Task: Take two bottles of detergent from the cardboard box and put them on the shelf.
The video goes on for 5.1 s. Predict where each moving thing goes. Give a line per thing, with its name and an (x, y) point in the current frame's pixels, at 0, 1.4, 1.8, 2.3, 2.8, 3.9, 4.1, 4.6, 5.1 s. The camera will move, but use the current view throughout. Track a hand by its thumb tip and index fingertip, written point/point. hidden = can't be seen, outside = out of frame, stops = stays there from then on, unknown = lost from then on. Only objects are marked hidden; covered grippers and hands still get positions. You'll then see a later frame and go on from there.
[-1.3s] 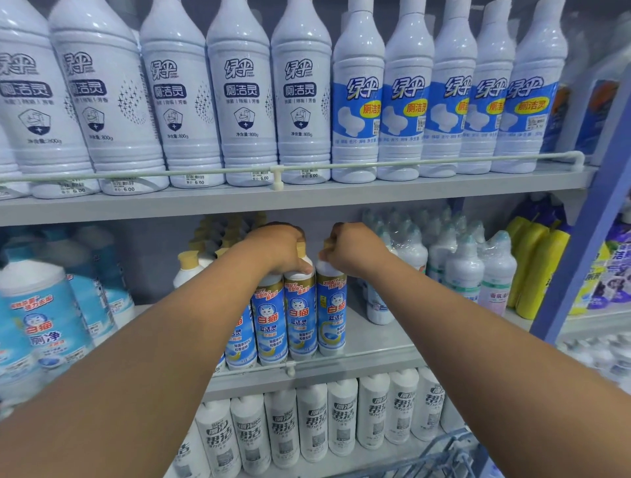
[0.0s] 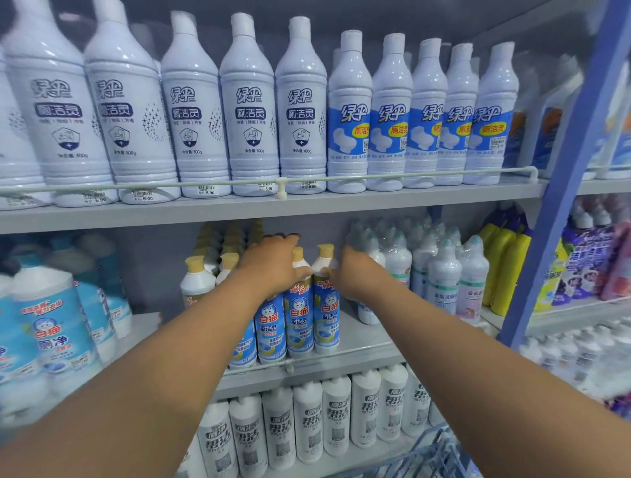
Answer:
blue-label detergent bottle with yellow cap: hidden outside outside outside outside outside outside outside (302, 400)
blue-label detergent bottle with yellow cap: hidden outside outside outside outside outside outside outside (349, 389)
left hand: (312, 268)/(298, 232) outside outside outside outside outside outside outside (309, 466)/(312, 459)
right hand: (323, 269)/(342, 257) outside outside outside outside outside outside outside (367, 418)/(362, 456)

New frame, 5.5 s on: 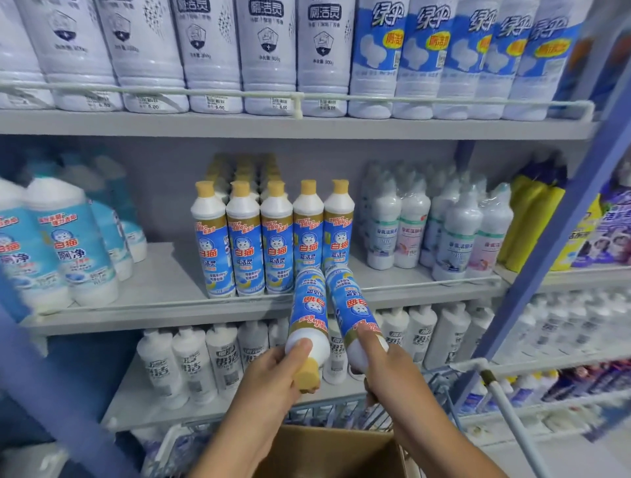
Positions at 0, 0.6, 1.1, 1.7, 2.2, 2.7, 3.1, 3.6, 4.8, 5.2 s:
blue-label detergent bottle with yellow cap: (309, 232) (306, 227) (306, 225) (303, 182) stops
blue-label detergent bottle with yellow cap: (337, 229) (333, 224) (333, 222) (329, 183) stops
blue-label detergent bottle with yellow cap: (309, 318) (315, 307) (318, 293) (315, 250) (313, 246) (311, 242) stops
blue-label detergent bottle with yellow cap: (354, 313) (353, 302) (353, 290) (352, 255) (340, 246) (337, 240) stops
left hand: (308, 345)/(314, 355) (313, 317)/(303, 297) (343, 315)/(313, 274) (328, 224)/(321, 249) (327, 187)/(316, 198) (316, 182)/(308, 185) (315, 185)/(320, 175) (316, 188)/(312, 187) (316, 197)/(303, 191) (318, 196)/(300, 190)
right hand: (365, 323)/(362, 354) (350, 329)/(356, 317) (348, 316)/(363, 284) (349, 238)/(349, 241) (334, 200)/(339, 212) (329, 192)/(336, 198) (344, 187)/(328, 176) (344, 183)/(340, 188) (333, 193)/(352, 193) (329, 193)/(348, 192)

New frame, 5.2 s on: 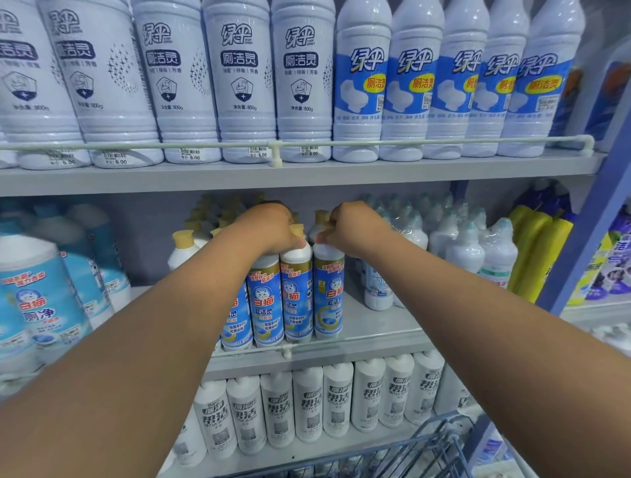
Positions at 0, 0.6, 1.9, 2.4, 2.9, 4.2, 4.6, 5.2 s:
left hand: (306, 241)/(287, 234) (309, 240)/(288, 234) (274, 237)/(266, 230) (273, 236)/(265, 228) (289, 277)/(280, 238) outside outside outside
right hand: (318, 237)/(338, 236) (319, 240)/(330, 231) (320, 238)/(331, 227) (320, 240)/(329, 221) (326, 281)/(343, 247) outside outside outside

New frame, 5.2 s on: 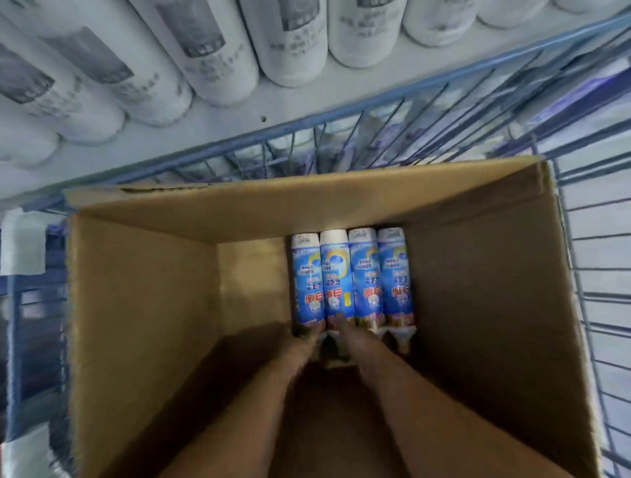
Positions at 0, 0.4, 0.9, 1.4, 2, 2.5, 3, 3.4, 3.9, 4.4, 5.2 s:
blue-label detergent bottle with yellow cap: (309, 288) (306, 295) (315, 320) outside hidden hidden hidden hidden hidden hidden hidden
blue-label detergent bottle with yellow cap: (337, 284) (338, 293) (366, 314) (474, 452) hidden hidden hidden hidden hidden hidden hidden
left hand: (325, 323)/(320, 324) (328, 334)/(312, 329) (332, 344)/(328, 360) unknown
right hand: (337, 316)/(339, 329) (328, 316)/(339, 321) (353, 350)/(370, 342) unknown

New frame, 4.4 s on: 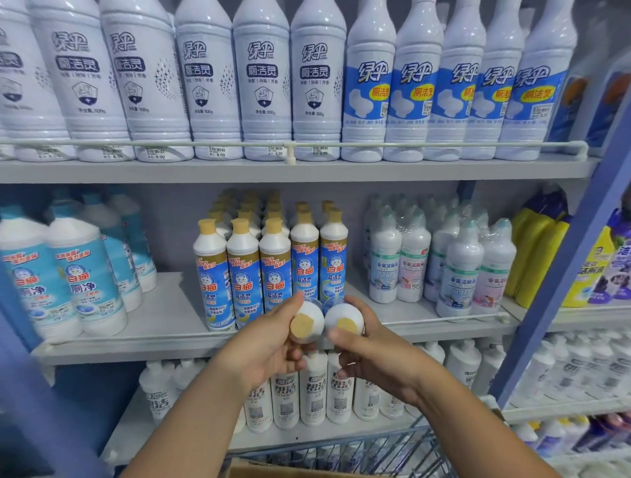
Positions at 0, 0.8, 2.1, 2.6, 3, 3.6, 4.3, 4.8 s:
blue-label detergent bottle with yellow cap: (306, 320) (312, 280) (306, 275) stops
blue-label detergent bottle with yellow cap: (343, 320) (341, 278) (336, 275) stops
left hand: (303, 291)/(313, 315) (309, 238)/(323, 266) (312, 229)/(317, 220) (318, 230)/(308, 224) (307, 228)/(307, 224) (320, 232)/(304, 221) (321, 232)/(302, 222) (312, 243)/(302, 210)
right hand: (325, 337)/(333, 299) (335, 241)/(347, 265) (329, 224)/(339, 225) (324, 225)/(340, 228) (333, 225)/(340, 227) (326, 225)/(346, 226) (328, 224)/(347, 229) (335, 243)/(347, 223)

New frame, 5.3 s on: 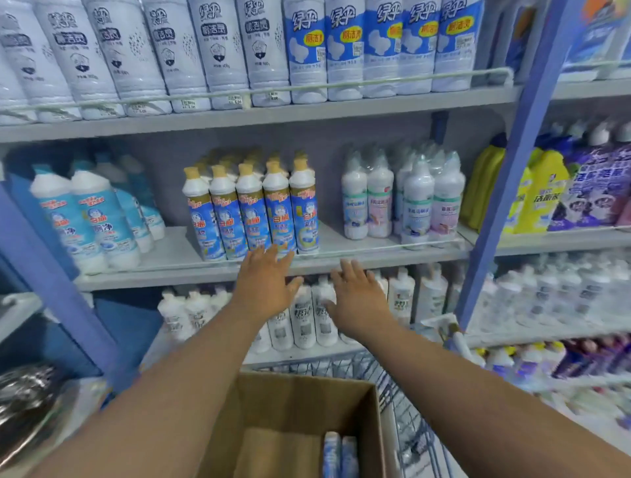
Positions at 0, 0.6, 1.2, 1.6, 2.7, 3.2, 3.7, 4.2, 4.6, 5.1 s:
blue-label detergent bottle with yellow cap: (331, 456) (331, 456) (331, 456) (329, 466) (310, 449) (287, 421) (275, 357) (260, 288) (268, 284) (274, 274)
blue-label detergent bottle with yellow cap: (349, 458) (349, 458) (349, 458) (349, 475) (329, 461) (311, 423) (314, 358) (302, 286) (308, 281) (311, 271)
left hand: (301, 277)/(290, 249) (315, 391)/(307, 364) (322, 457)/(308, 456) outside (316, 460)/(307, 475) (290, 429)/(286, 440) (272, 361)/(276, 372) (247, 282)/(259, 302) (262, 275)/(271, 293) (270, 265)/(277, 286)
right hand: (322, 297)/(335, 265) (330, 398)/(342, 367) (332, 471)/(353, 473) outside (319, 465)/outside (303, 425)/(300, 449) (308, 361)/(301, 379) (292, 284)/(292, 302) (302, 276)/(299, 295) (308, 267)/(304, 285)

